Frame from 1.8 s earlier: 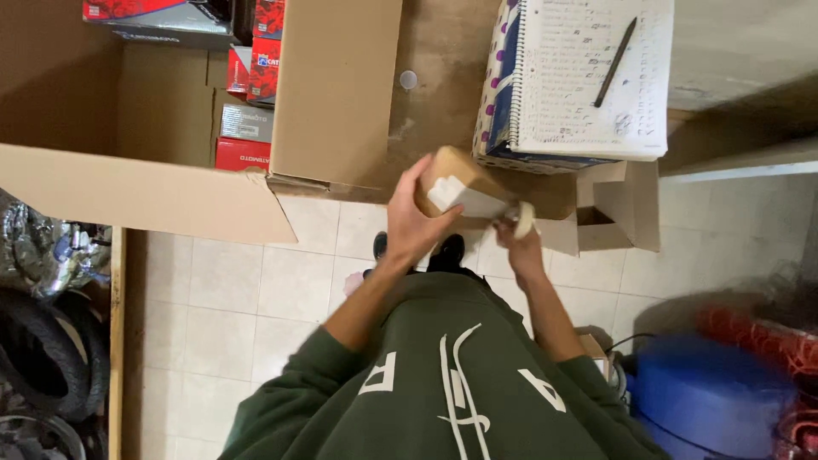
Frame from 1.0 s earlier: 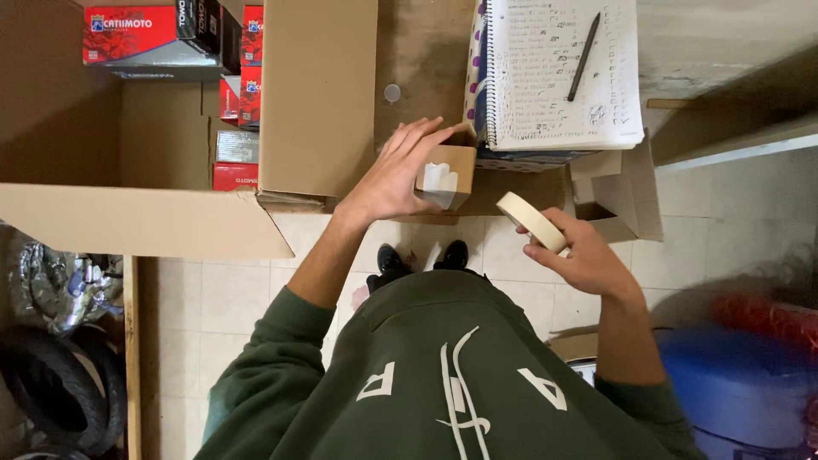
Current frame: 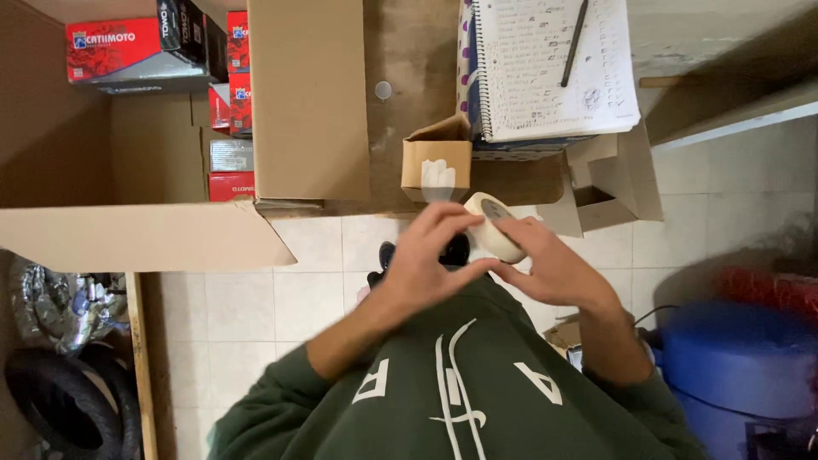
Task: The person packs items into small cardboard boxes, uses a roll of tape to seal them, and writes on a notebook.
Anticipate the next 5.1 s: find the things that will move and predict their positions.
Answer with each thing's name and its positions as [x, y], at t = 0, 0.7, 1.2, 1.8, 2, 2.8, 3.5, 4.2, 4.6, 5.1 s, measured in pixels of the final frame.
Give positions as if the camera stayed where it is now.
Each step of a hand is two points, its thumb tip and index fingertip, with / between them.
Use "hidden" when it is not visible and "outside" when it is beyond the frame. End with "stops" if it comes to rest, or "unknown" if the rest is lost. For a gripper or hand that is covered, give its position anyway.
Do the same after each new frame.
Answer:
small brown cardboard box: [437, 164] [437, 164] [437, 164] [437, 164] [437, 164] [437, 164] [431, 136] [431, 170] [425, 165] [424, 162]
roll of masking tape: [496, 227] [507, 203] [516, 179] [517, 177] [503, 181] [491, 186] [491, 177] [494, 170] [512, 176] [529, 181]
left hand: [495, 264]/[485, 217] [438, 213]/[439, 212] [376, 175]/[370, 168] [378, 174]/[353, 173] [388, 177]/[362, 181] [403, 181]/[395, 181] [455, 184]/[474, 169] [463, 172]/[471, 169] [459, 188]/[468, 186] [463, 195]/[462, 198]
right hand: [488, 266]/[487, 235] [485, 223]/[506, 226] [495, 182]/[523, 183] [494, 181]/[519, 180] [478, 181]/[503, 181] [465, 182]/[490, 190] [468, 165]/[490, 179] [479, 165]/[486, 170] [490, 178]/[500, 186] [503, 192]/[515, 184]

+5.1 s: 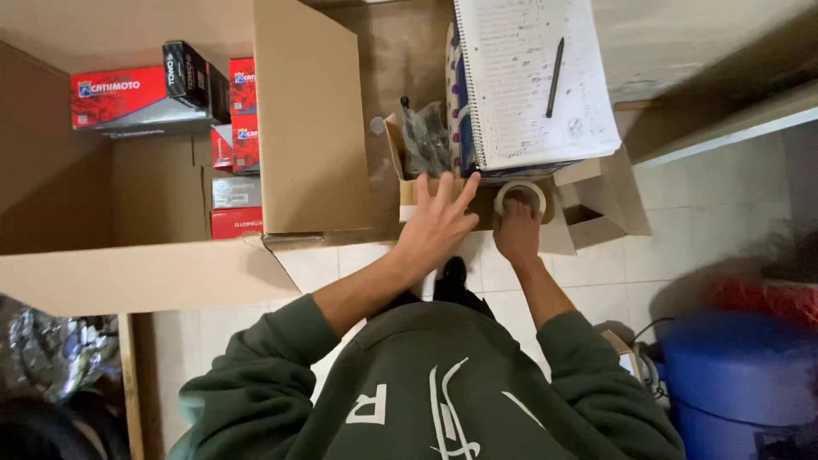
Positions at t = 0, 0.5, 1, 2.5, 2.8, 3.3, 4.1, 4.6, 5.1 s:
small brown cardboard box: [422, 189] [431, 191] [429, 194] [410, 186] [406, 212] [401, 244] [405, 214] [407, 218] [415, 216]
dark part in clear plastic bag: [424, 135] [424, 135] [424, 135] [435, 169] [424, 196] [423, 239] [407, 229] [396, 245] [403, 246]
left hand: [461, 218]/[461, 221] [419, 236]/[381, 198] [425, 231]/[395, 203] [411, 176]/[376, 173] [414, 205]/[375, 191] [403, 256]/[396, 265] [373, 212]/[365, 211] [367, 229]/[359, 221] [372, 233]/[357, 222]
right hand: [497, 213]/[507, 206] [493, 221]/[509, 194] [424, 239]/[459, 201] [389, 138]/[418, 124] [411, 205]/[409, 187] [414, 271]/[412, 248] [438, 240]/[423, 205] [407, 228]/[405, 212] [414, 229]/[411, 213]

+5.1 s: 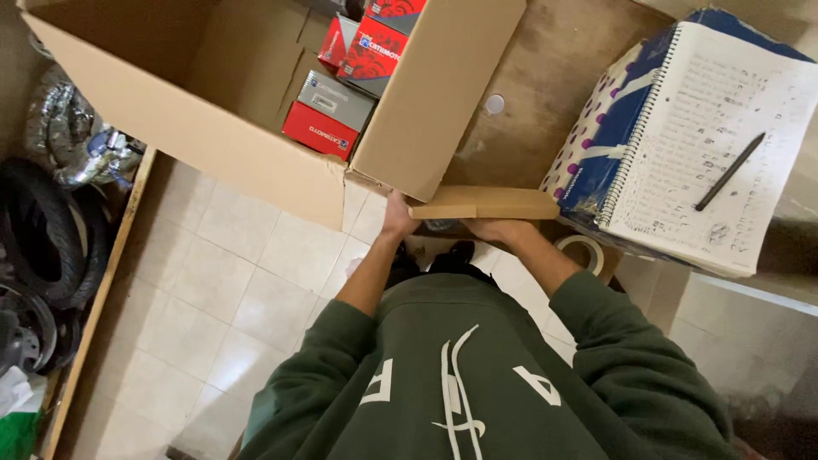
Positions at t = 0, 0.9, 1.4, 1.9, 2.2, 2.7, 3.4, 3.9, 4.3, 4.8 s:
small brown cardboard box: [476, 211] [466, 235] [504, 230] [504, 229] [503, 225] [505, 218] [498, 224] stops
dark part in clear plastic bag: [444, 226] [428, 231] [476, 220] [476, 220] [476, 219] [485, 216] [475, 226] [496, 232] [488, 229] [485, 229]
left hand: [427, 204]/[419, 185] [422, 207]/[432, 191] [475, 222]/[482, 202] [442, 235]/[443, 213] [444, 233]/[467, 212] [458, 223]/[467, 208] [449, 238]/[460, 211] [468, 260]/[495, 225] [478, 272]/[511, 252] [441, 227]/[427, 209]
right hand: [465, 220]/[471, 204] [453, 246]/[458, 225] [491, 231]/[499, 211] [493, 229]/[498, 206] [493, 222]/[497, 202] [500, 222]/[506, 202] [490, 232]/[486, 219] [515, 265]/[520, 259] [523, 260]/[550, 243] [536, 239]/[602, 249]

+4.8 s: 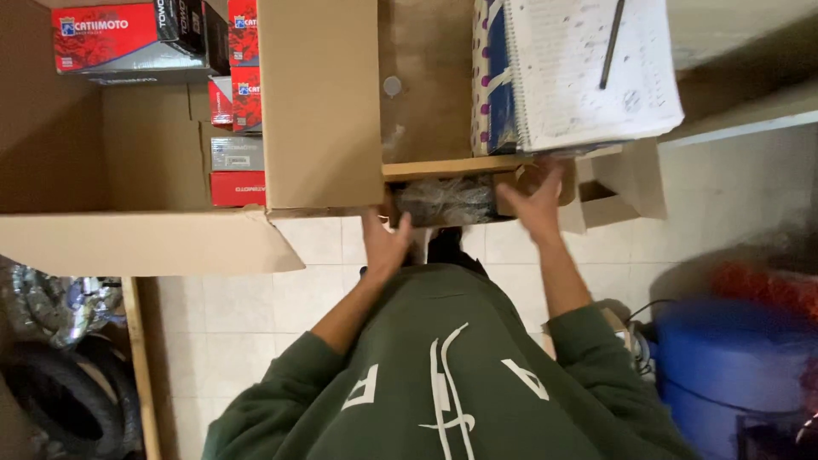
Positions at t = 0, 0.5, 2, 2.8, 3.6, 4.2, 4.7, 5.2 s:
small brown cardboard box: [452, 193] [458, 196] [490, 206] [528, 175] [519, 173] stops
roll of masking tape: [539, 179] [539, 179] [539, 179] [539, 179] [563, 220] [610, 255] [592, 272] [574, 247]
left hand: [406, 218]/[387, 208] [412, 223]/[399, 198] [472, 241]/[465, 177] [476, 156]/[484, 153] [543, 249]/[539, 237] [635, 305]/[598, 219] [581, 284]/[577, 274] [544, 259]/[527, 226]
right hand: [494, 186]/[557, 165] [499, 192]/[519, 173] [513, 234]/[537, 170] [519, 207]/[555, 196] [585, 229]/[578, 225] [604, 310]/[614, 273] [595, 322]/[603, 305] [562, 284]/[578, 273]

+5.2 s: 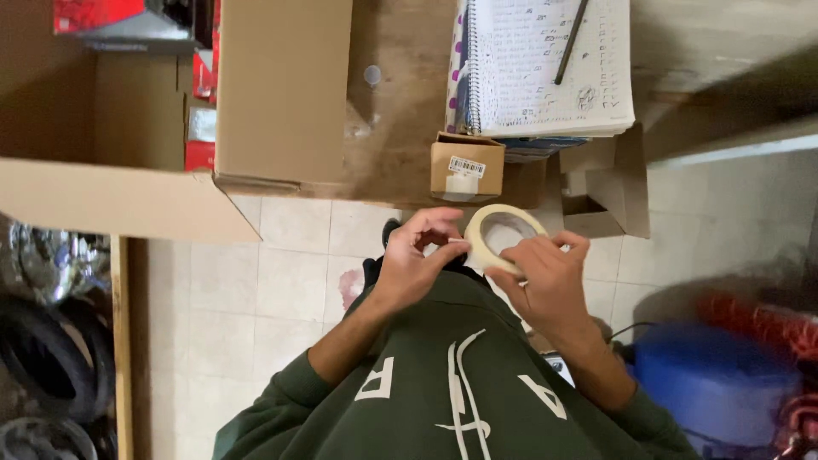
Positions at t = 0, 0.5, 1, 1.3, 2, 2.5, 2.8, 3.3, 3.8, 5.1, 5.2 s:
roll of masking tape: [506, 240] [550, 187] [556, 171] [562, 170] [564, 177] [554, 176] [531, 179] [528, 177] [530, 178] [523, 179] [523, 179]
left hand: [469, 247]/[457, 213] [411, 187]/[393, 165] [419, 179]/[385, 170] [405, 176]/[368, 166] [404, 180]/[372, 173] [419, 178]/[393, 175] [428, 181]/[404, 178] [425, 166]/[414, 156] [489, 192]/[510, 176] [466, 216]/[425, 152] [466, 214]/[429, 151]
right hand: [482, 272]/[503, 265] [511, 194]/[546, 206] [524, 178]/[550, 183] [527, 177]/[555, 185] [531, 185]/[554, 192] [522, 186]/[545, 189] [502, 188]/[524, 195] [499, 186]/[519, 193] [500, 178]/[518, 194] [438, 207]/[518, 139] [444, 202]/[518, 140]

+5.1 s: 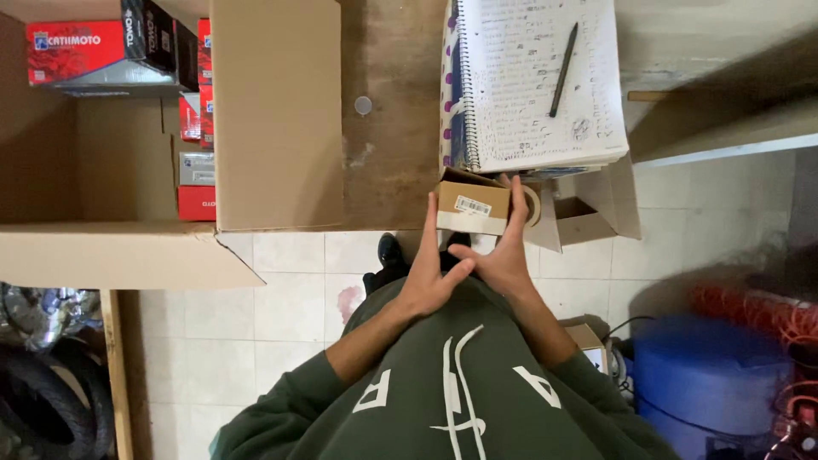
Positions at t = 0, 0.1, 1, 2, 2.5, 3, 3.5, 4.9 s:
small brown cardboard box: [473, 204] [475, 205] [480, 239] [417, 210] [439, 206] stops
left hand: [475, 260]/[428, 196] [474, 256]/[432, 193] [449, 255]/[455, 202] [390, 245]/[348, 230] [397, 238]/[375, 222] [413, 204]/[425, 209] [436, 206]/[443, 216] [397, 230]/[384, 198]
right hand: [445, 250]/[519, 177] [450, 243]/[519, 177] [485, 265]/[496, 216] [453, 237]/[484, 217] [500, 217]/[502, 223] [492, 214]/[498, 212] [513, 235]/[523, 213] [481, 236]/[503, 212]

